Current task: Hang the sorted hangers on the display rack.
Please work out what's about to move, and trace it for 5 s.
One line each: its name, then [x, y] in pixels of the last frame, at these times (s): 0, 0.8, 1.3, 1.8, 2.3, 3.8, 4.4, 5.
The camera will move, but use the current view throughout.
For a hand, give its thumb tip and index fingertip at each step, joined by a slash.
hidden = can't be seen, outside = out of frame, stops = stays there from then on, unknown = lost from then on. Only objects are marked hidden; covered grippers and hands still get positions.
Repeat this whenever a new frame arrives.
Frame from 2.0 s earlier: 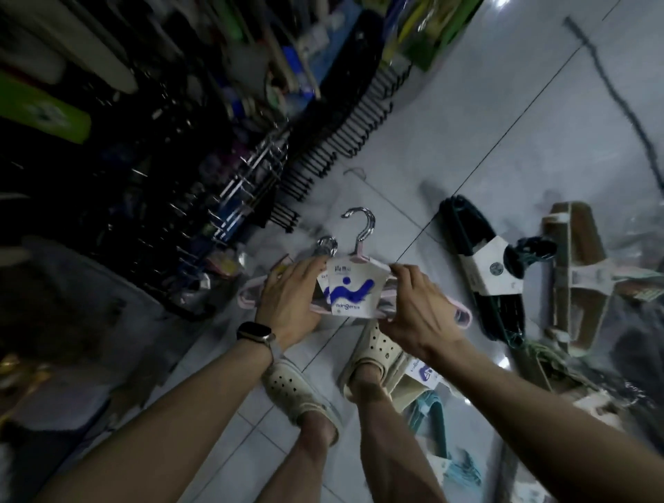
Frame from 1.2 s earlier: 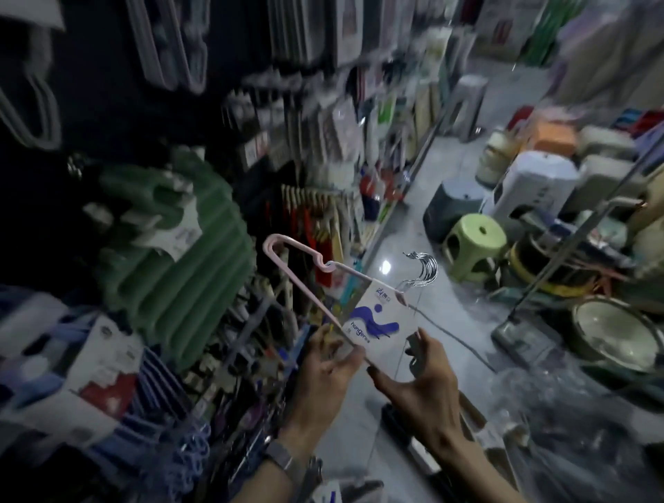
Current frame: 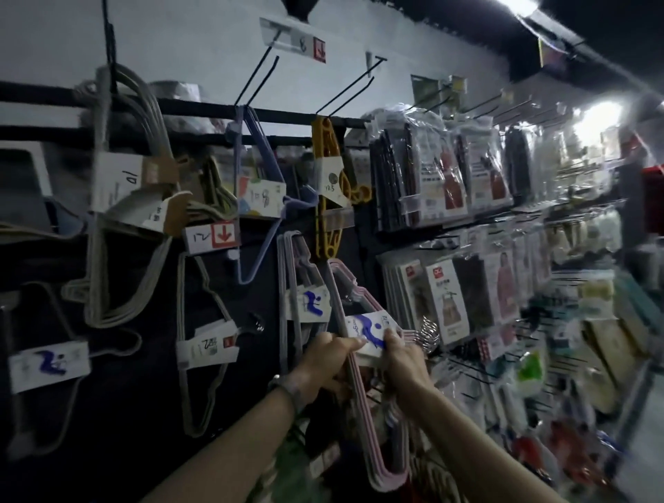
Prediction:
pink and pastel hanger bundle: [369, 340] [375, 320] [363, 313] [356, 311] [331, 306] [316, 307] stops
left hand: [371, 337]/[361, 355] [373, 320]/[372, 320] [361, 316]/[359, 309] [355, 315]/[352, 305] [329, 314]/[324, 306] [345, 465]/[347, 447] outside outside
right hand: [387, 327]/[372, 352] [397, 304]/[370, 323] [385, 298]/[369, 315] [374, 299]/[365, 311] [342, 301]/[348, 311] [372, 479]/[385, 483] outside outside

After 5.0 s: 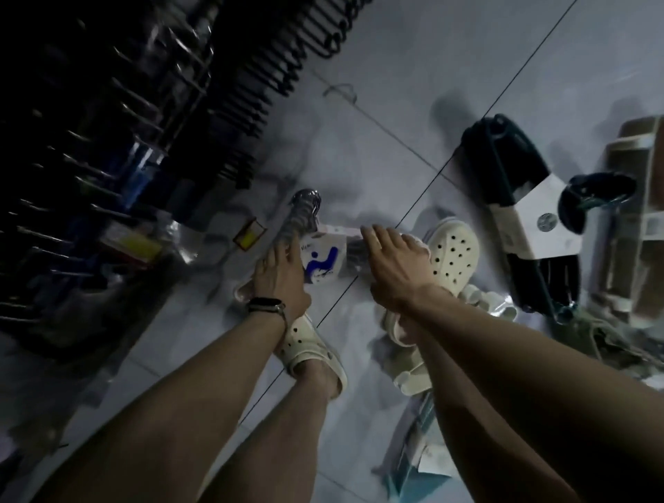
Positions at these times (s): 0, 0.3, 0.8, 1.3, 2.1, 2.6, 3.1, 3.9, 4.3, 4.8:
pink and pastel hanger bundle: [326, 259] [327, 261] [358, 269] hidden hidden hidden hidden hidden hidden hidden
left hand: [302, 295]/[289, 234] [306, 286]/[295, 234] [323, 304]/[313, 225] unknown
right hand: [375, 285]/[367, 225] [364, 274]/[357, 230] [430, 301]/[418, 232] unknown

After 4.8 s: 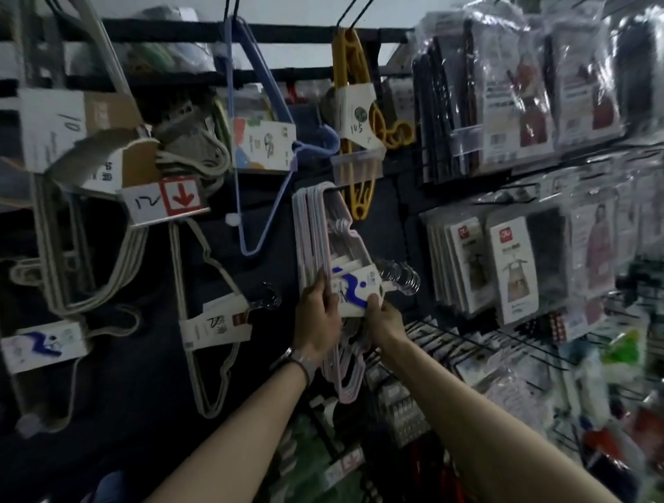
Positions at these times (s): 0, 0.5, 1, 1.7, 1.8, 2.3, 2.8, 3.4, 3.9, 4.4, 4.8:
pink and pastel hanger bundle: outside outside outside outside outside outside outside outside outside [442, 349] [426, 293]
left hand: [336, 290]/[329, 267] [361, 418]/[362, 392] outside outside outside outside outside outside [386, 440]/[297, 362] [380, 264]/[384, 270] [391, 219]/[390, 217]
right hand: [373, 291]/[364, 311] [379, 393]/[384, 377] outside outside outside outside outside outside outside [470, 352]/[443, 380] [456, 298]/[430, 318]

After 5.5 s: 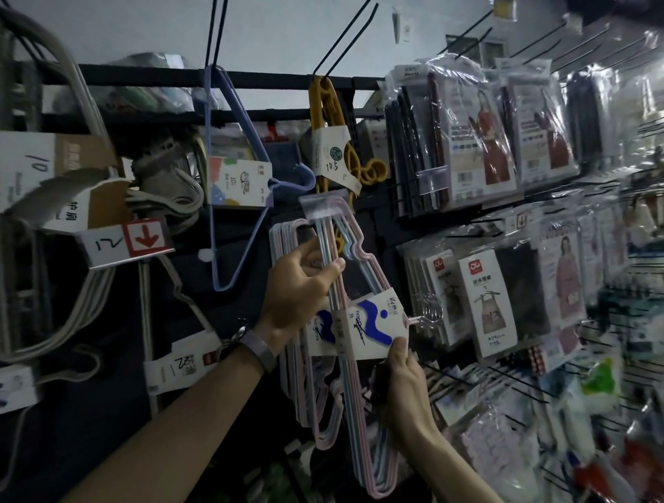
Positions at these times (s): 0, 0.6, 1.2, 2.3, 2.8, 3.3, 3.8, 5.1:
pink and pastel hanger bundle: [371, 328] [352, 326] [331, 333] [335, 339] stops
left hand: [341, 258]/[339, 239] [321, 266]/[318, 241] [314, 274]/[295, 254] outside outside outside outside outside
right hand: [401, 329]/[375, 343] [375, 322]/[365, 341] [348, 335]/[335, 351] outside unknown

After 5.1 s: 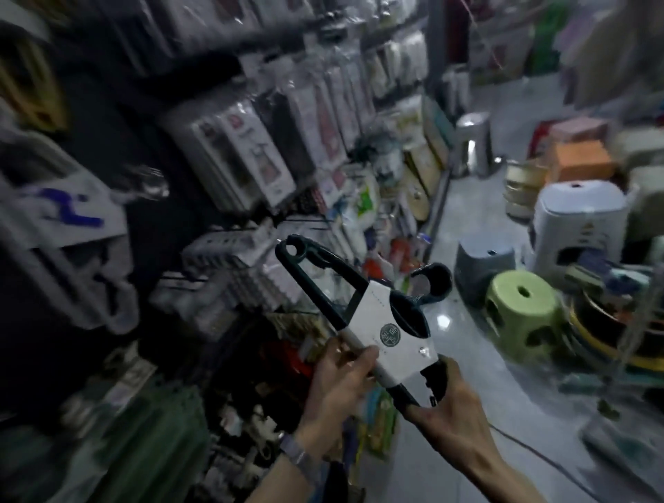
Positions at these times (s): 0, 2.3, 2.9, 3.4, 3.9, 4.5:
dark green hanger bundle: [384, 334] outside outside outside outside outside
left hand: [375, 353]/[366, 337] [74, 5]/outside outside outside outside outside

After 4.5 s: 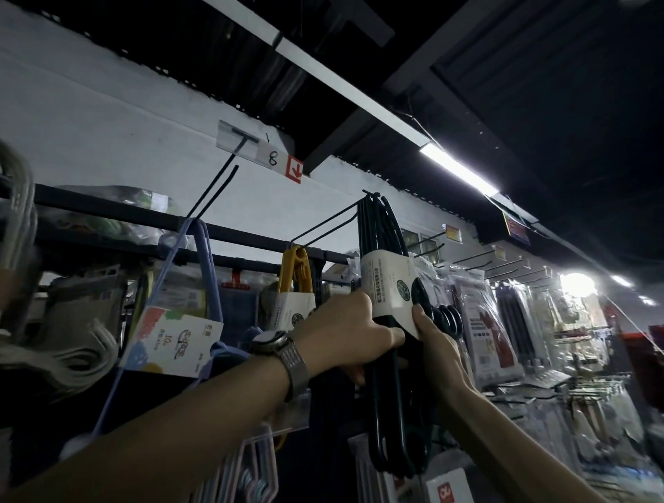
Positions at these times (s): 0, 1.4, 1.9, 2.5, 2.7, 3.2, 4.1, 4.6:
dark green hanger bundle: [394, 305] [319, 325] [316, 333] [326, 364] hidden hidden hidden hidden
left hand: [402, 334]/[378, 321] [306, 364]/[301, 370] [328, 337]/[314, 325] outside unknown
right hand: [413, 306]/[391, 330] [321, 337]/[320, 352] [333, 356]/[337, 366] outside unknown

